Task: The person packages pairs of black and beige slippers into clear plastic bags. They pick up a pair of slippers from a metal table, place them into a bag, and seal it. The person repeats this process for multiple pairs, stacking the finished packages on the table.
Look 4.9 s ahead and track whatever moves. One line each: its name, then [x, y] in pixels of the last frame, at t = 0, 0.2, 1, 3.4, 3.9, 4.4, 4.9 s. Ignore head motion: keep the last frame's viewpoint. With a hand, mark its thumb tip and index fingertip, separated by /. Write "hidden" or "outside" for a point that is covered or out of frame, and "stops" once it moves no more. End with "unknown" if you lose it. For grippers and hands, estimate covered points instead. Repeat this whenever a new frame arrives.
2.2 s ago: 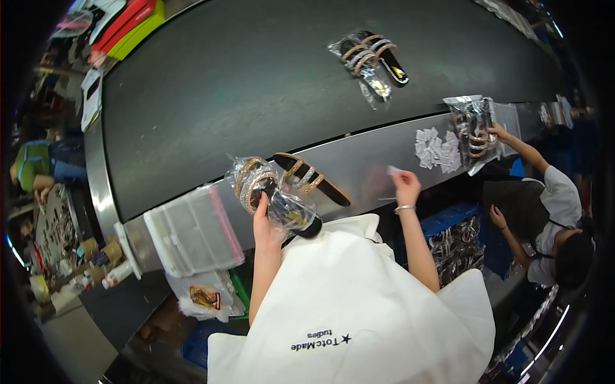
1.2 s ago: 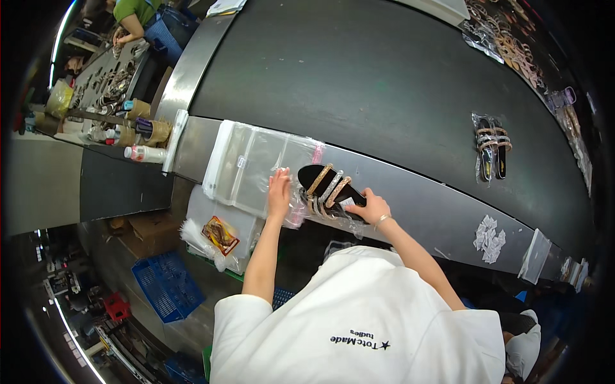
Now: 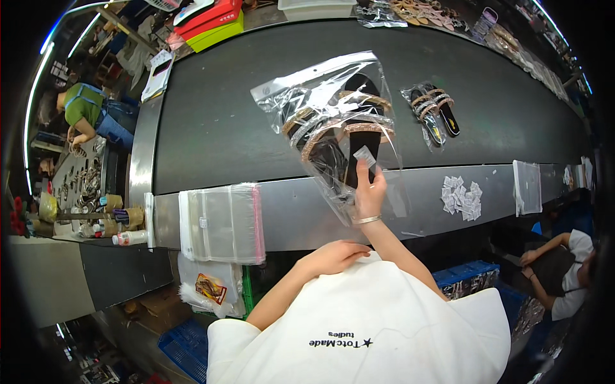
black and beige slipper in clear sleeve: [319, 149] [320, 158] [337, 174] [495, 192] stops
black and beige slipper: [363, 127] [364, 149] [369, 171] [507, 186] stops
small white desiccant packet: [364, 157] [362, 176] hidden hidden hidden hidden hidden
clear plastic bag with white header: [332, 130] [337, 149] [353, 179] [499, 186] stops
black and beige slipper: hidden hidden hidden [183, 148] [183, 148] [188, 147] [232, 120]
left hand: [354, 253]/[360, 237] [344, 216]/[341, 199] [330, 220]/[338, 225] [345, 228]/[347, 225] [244, 207]/[245, 202] [184, 170]/[174, 164] [204, 137]/[200, 128]
right hand: [359, 163]/[360, 166] [360, 178]/[363, 179] [339, 238]/[342, 233] [409, 248]/[411, 246] [452, 195]/[459, 189] [456, 201]/[464, 195] [445, 218]/[450, 210]

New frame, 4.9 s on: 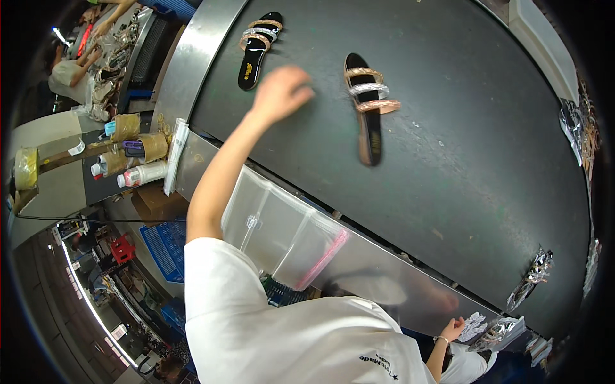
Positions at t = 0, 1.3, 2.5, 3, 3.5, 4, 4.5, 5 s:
black and beige slipper: [366, 107] [430, 276] [423, 284] stops
thin clear plastic sleeve: hidden hidden [246, 261] [244, 266] [271, 311] [350, 338] [379, 340] [384, 339]
thin clear plastic sleeve: hidden hidden hidden hidden [271, 310] [350, 338] [379, 341] [378, 340]
left hand: [303, 93]/[302, 74] [258, 258]/[251, 256] [241, 258]/[236, 257] [239, 256]/[236, 255] [225, 282]/[227, 279] [343, 344]/[346, 338] [365, 341]/[368, 339] [360, 338]/[364, 334]
right hand: [452, 321]/[459, 318] [425, 279]/[435, 269] [255, 260]/[255, 257] [256, 282]/[256, 280] [305, 313]/[308, 316] [351, 350]/[354, 345] [383, 351]/[387, 349] [410, 347]/[406, 345]

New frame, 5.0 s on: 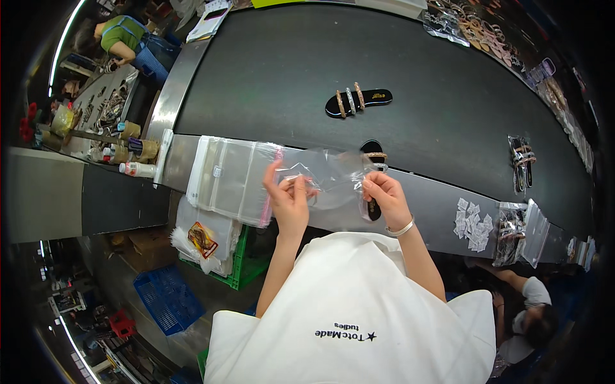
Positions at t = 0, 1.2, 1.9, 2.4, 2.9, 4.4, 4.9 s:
black and beige slipper: [373, 175] [371, 174] [357, 197] [375, 168] [380, 177] stops
black and beige slipper: [357, 101] [357, 101] [357, 101] [357, 101] [357, 101] [357, 101] [409, 125]
thin clear plastic sleeve: [329, 178] [330, 144] [345, 169] [374, 166] [381, 169] stops
thin clear plastic sleeve: [322, 178] [330, 151] [334, 171] [337, 184] [336, 198] [197, 220] [207, 226]
small white desiccant packet: hidden hidden hidden hidden hidden [462, 202] [428, 124]
left hand: [302, 178]/[304, 172] [331, 175]/[325, 186] [350, 195]/[351, 190] [321, 191]/[321, 178] [320, 186]/[324, 191] [200, 224]/[194, 221] [251, 184]/[240, 169]
right hand: [365, 182]/[363, 187] [363, 205]/[376, 196] [369, 212]/[371, 198] [381, 190]/[389, 182] [348, 196]/[352, 195] [460, 202]/[464, 200] [429, 126]/[432, 119]

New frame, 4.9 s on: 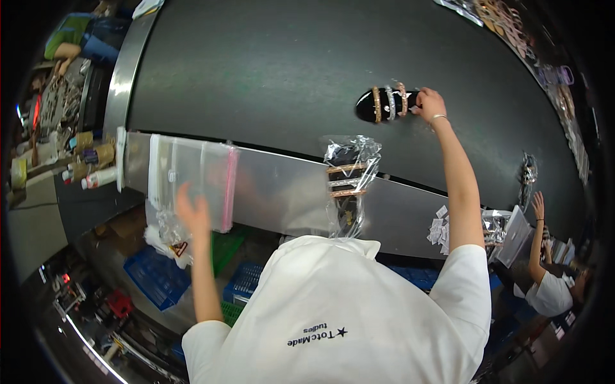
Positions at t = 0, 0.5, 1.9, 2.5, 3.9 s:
black and beige slipper: [347, 186] [327, 179] [274, 205] [278, 206] [261, 205]
black and beige slipper: [391, 104] [335, 186] [249, 218] [242, 231] [259, 221]
thin clear plastic sleeve: [350, 176] [324, 173] [270, 204] [274, 205] [258, 207]
thin clear plastic sleeve: [170, 228] [170, 228] [170, 228] [139, 209] [165, 218]
small white desiccant packet: [415, 108] [372, 187] [308, 197] [309, 206] [297, 212]
left hand: [205, 199]/[190, 184] [329, 178]/[315, 161] [192, 211]/[173, 208] [146, 224]/[140, 216] [222, 192]/[221, 183]
right hand: [416, 112]/[420, 104] [368, 191]/[379, 181] [298, 202]/[303, 191] [306, 210]/[315, 203] [291, 220]/[298, 205]

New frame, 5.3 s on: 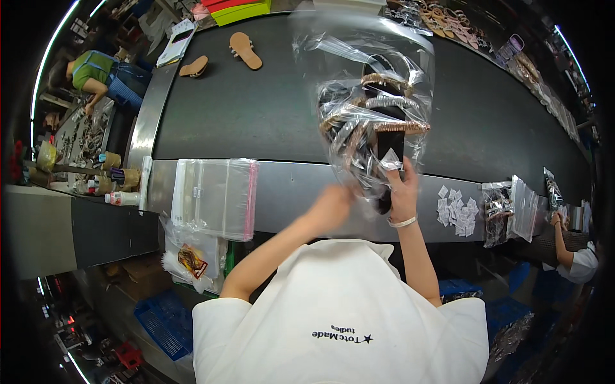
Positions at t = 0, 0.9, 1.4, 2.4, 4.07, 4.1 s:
black and beige slipper: [348, 139] [340, 163] [338, 164] [339, 160] [498, 206] [500, 199]
black and beige slipper: [389, 130] [372, 160] [370, 164] [371, 164] [513, 202] [512, 195]
thin clear plastic sleeve: [346, 142] [340, 163] [338, 164] [339, 160] hidden hidden
clear plastic bag with white header: [365, 106] [354, 167] [353, 171] [353, 167] [506, 208] [506, 202]
left hand: [345, 202]/[354, 187] [331, 209]/[336, 206] [318, 210]/[326, 214] [314, 201]/[319, 197] [289, 183]/[291, 181] [289, 177]/[292, 174]
right hand: [388, 161]/[387, 158] [368, 192]/[375, 185] [338, 229]/[344, 225] [382, 208]/[380, 201] [501, 207]/[507, 205] [489, 198]/[494, 195]

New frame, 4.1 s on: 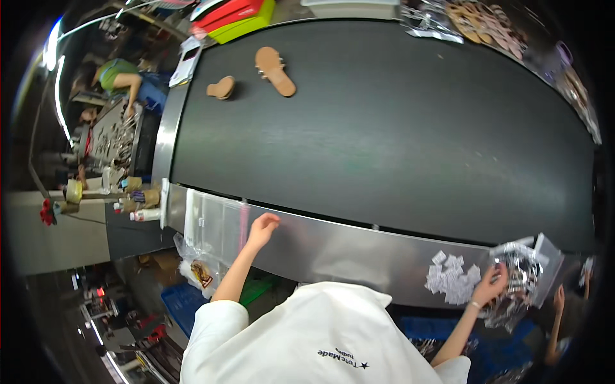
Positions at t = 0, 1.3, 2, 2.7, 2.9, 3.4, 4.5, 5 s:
thin clear plastic sleeve: [192, 255] [192, 255] [192, 255] [239, 258] [282, 256] [285, 265] [281, 214] [282, 201]
black and beige slipper: [221, 88] [261, 104] [327, 226] [307, 186] [321, 210] [333, 231] [293, 236] [297, 229]
black and beige slipper: [275, 71] [275, 71] [275, 71] [275, 71] [275, 71] [275, 71] [275, 71] [396, 111]
small white desiccant packet: hidden hidden hidden hidden hidden hidden [445, 253] [386, 126]
left hand: [275, 222]/[278, 220] [257, 116]/[250, 114] [226, 248]/[222, 245] [249, 249]/[244, 242] [281, 247]/[275, 235] [295, 249]/[298, 246] [263, 228]/[291, 226] [273, 216]/[291, 214]
right hand: [496, 270]/[503, 266] [373, 239]/[373, 235] [315, 265]/[323, 255] [294, 242]/[297, 227] [320, 248]/[320, 239] [335, 260]/[338, 249] [441, 255]/[452, 249] [383, 130]/[393, 132]

